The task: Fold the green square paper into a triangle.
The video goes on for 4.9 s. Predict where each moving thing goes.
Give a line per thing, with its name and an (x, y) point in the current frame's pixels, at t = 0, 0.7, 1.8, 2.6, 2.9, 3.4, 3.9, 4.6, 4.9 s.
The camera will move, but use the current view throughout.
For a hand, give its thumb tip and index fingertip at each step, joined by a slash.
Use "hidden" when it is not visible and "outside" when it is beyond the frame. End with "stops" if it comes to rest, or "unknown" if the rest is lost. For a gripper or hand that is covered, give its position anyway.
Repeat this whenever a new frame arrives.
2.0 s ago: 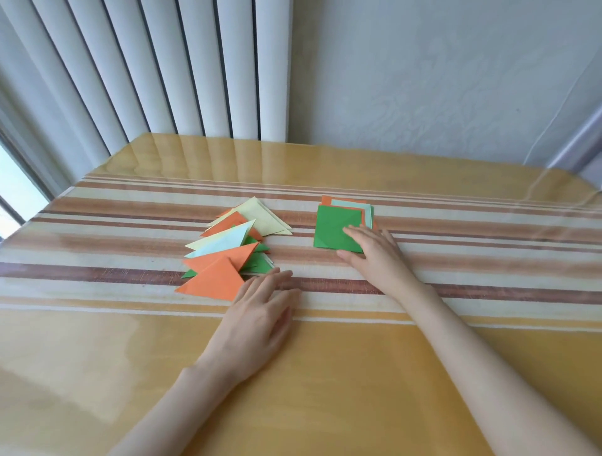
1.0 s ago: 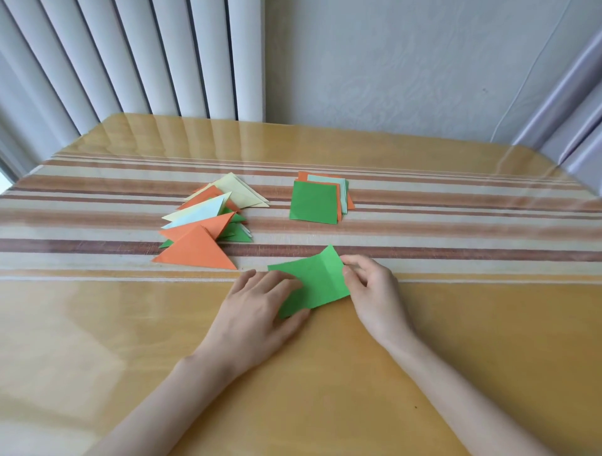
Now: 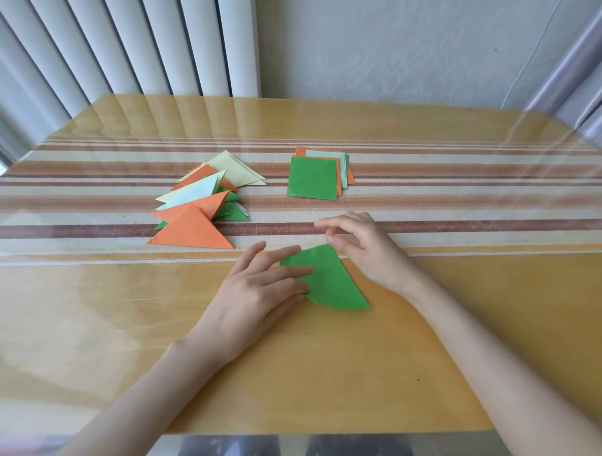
green square paper: (325, 278) (323, 266) (315, 260) (317, 263) (312, 264) (320, 269) (322, 269) (342, 278) (342, 274)
left hand: (303, 288)/(302, 288) (298, 275)/(296, 259) (297, 289)/(297, 276) (300, 269)/(274, 263) (298, 271)/(274, 262) (304, 257)/(279, 246) (311, 270)/(290, 259) (327, 288)/(324, 276) (325, 288)/(323, 277)
right hand: (329, 237)/(313, 230) (338, 270)/(350, 287) (369, 301)/(332, 276) (335, 245)/(329, 231) (302, 259)/(287, 232) (331, 247)/(338, 251) (305, 244)/(302, 233) (337, 254)/(340, 251) (342, 251)/(337, 248)

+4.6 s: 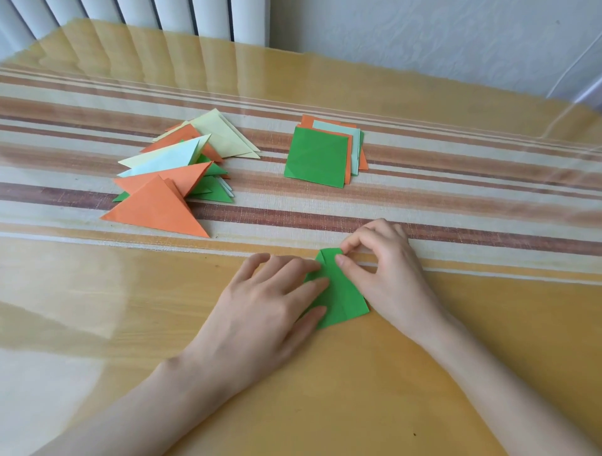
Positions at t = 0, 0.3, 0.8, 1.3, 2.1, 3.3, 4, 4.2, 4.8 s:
green square paper: (339, 294) (340, 293) (339, 296) (341, 294) (332, 293) (316, 255) (318, 271) stops
left hand: (319, 303)/(317, 284) (317, 302)/(316, 283) (316, 303)/(315, 285) (316, 302)/(310, 290) (322, 302)/(319, 284) (277, 226)/(278, 233) (260, 256)/(273, 251) (245, 265)/(274, 246) (235, 281)/(273, 255)
right hand: (336, 258)/(340, 255) (342, 256)/(337, 250) (350, 260)/(331, 251) (371, 271)/(342, 255) (352, 275)/(353, 274) (315, 238)/(317, 208) (355, 258)/(316, 242) (346, 263)/(297, 240) (333, 255)/(322, 222)

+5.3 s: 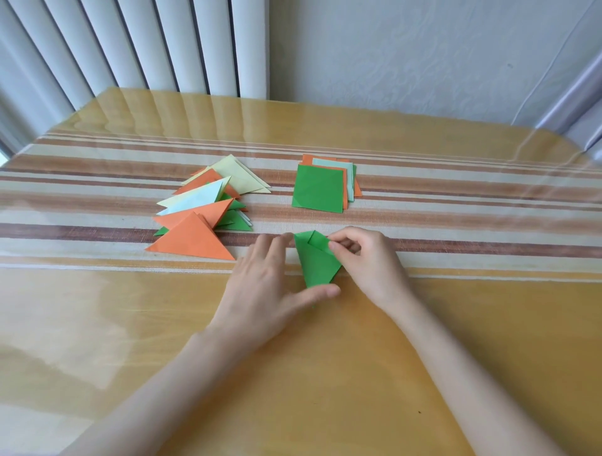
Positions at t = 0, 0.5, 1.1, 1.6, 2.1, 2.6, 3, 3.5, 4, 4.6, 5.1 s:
green square paper: (317, 258) (317, 235) (315, 233) (307, 227) (303, 235) (309, 217) (306, 224) (292, 231) (293, 229) (300, 279) (215, 238)
left hand: (334, 286)/(296, 236) (290, 236)/(299, 253) (292, 237)/(307, 250) (281, 230)/(296, 232) (282, 228)/(294, 234) (308, 252)/(291, 221) (300, 248)/(297, 239) (275, 236)/(299, 234) (297, 238)/(304, 234) (308, 264)/(300, 270) (179, 249)/(187, 238)
right hand: (330, 242)/(324, 240) (342, 233)/(338, 232) (347, 215)/(328, 219) (344, 226)/(346, 205) (333, 233)/(333, 232) (332, 235)/(335, 225) (317, 255)/(313, 243) (329, 244)/(315, 222) (316, 239)/(310, 244) (313, 257)/(307, 270) (243, 243)/(231, 231)

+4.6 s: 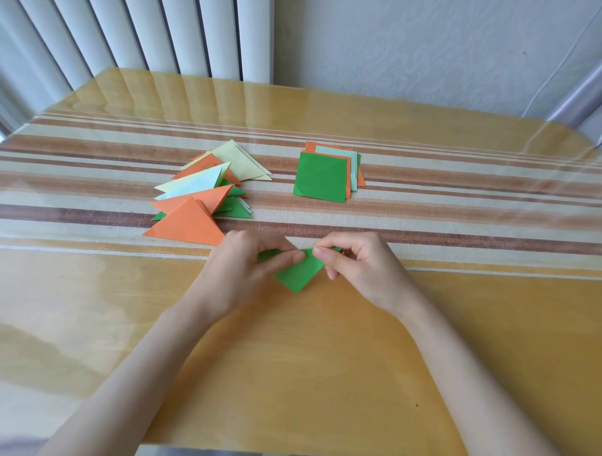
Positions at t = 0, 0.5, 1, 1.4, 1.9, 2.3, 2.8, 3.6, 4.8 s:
green square paper: (299, 269) (212, 225) (195, 223) (196, 214) (186, 221) stops
green square paper: (321, 177) (321, 177) (321, 177) (321, 177) (321, 177) (316, 175) (317, 203) (312, 276) (324, 286)
left hand: (308, 253)/(299, 259) (175, 234)/(184, 224) (150, 256)/(176, 239) (168, 244)/(175, 239) (237, 244)/(247, 240) (283, 248)/(291, 249) (277, 219)/(273, 196) (284, 242)/(289, 253) (286, 263)/(296, 245)
right hand: (313, 247)/(307, 260) (241, 230)/(230, 218) (213, 244)/(214, 232) (222, 237)/(221, 233) (312, 219)/(309, 208) (316, 190)/(319, 170) (330, 204)/(325, 196) (326, 241)/(318, 238) (330, 237)/(322, 235)

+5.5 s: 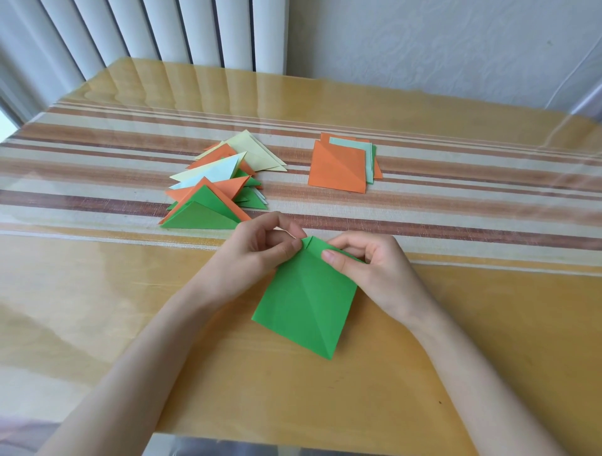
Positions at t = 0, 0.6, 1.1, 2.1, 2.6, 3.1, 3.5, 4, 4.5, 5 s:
green square paper: (307, 296) (311, 285) (316, 274) (329, 272) (330, 262) (326, 262) (332, 259) (342, 264) stops
left hand: (302, 242)/(303, 241) (307, 238)/(302, 235) (300, 236)/(300, 233) (299, 262)/(303, 263) (278, 269)/(302, 265) (300, 295)/(311, 276) (299, 297)/(309, 279) (303, 300)/(310, 283) (282, 289)/(275, 273) (328, 258)/(307, 246)
right hand: (323, 253)/(314, 255) (317, 253)/(304, 237) (332, 236)/(331, 245) (327, 295)/(329, 277) (330, 229)/(346, 246) (336, 230)/(348, 237) (346, 257)/(342, 238) (380, 289)/(380, 294) (350, 279)/(353, 277) (342, 282)/(358, 253)

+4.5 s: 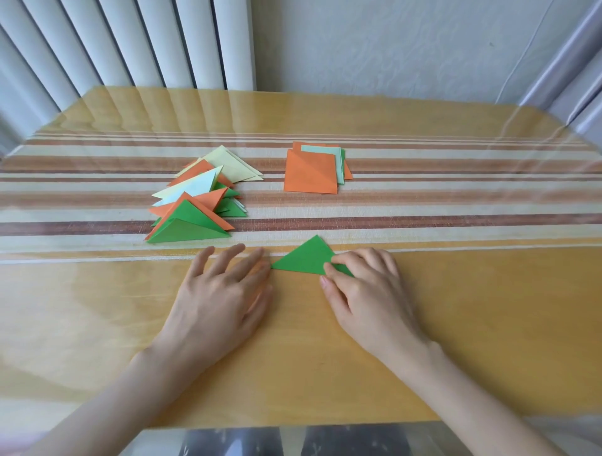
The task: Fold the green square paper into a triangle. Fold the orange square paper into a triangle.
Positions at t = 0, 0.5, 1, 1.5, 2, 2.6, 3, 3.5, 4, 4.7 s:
green square paper: (312, 258) (314, 259) (269, 248) (189, 227) (201, 215) (206, 208) (192, 208) stops
orange square paper: (311, 172) (311, 172) (311, 172) (311, 172) (311, 172) (311, 172) (309, 171) (312, 182) (303, 231) (301, 280)
left hand: (265, 287)/(259, 274) (306, 255)/(286, 246) (248, 263)/(241, 259) (163, 237)/(157, 229) (188, 239)/(190, 230) (198, 223)/(197, 220) (278, 245)/(282, 245) (280, 239)/(284, 233) (286, 224)/(284, 220) (290, 242)/(289, 247)
right hand: (326, 271)/(331, 270) (322, 277)/(334, 248) (281, 248)/(284, 242) (202, 212)/(211, 213) (216, 236)/(213, 225) (239, 214)/(227, 195) (321, 193)/(328, 164) (324, 192)/(331, 201) (339, 199)/(317, 218) (307, 245)/(307, 252)

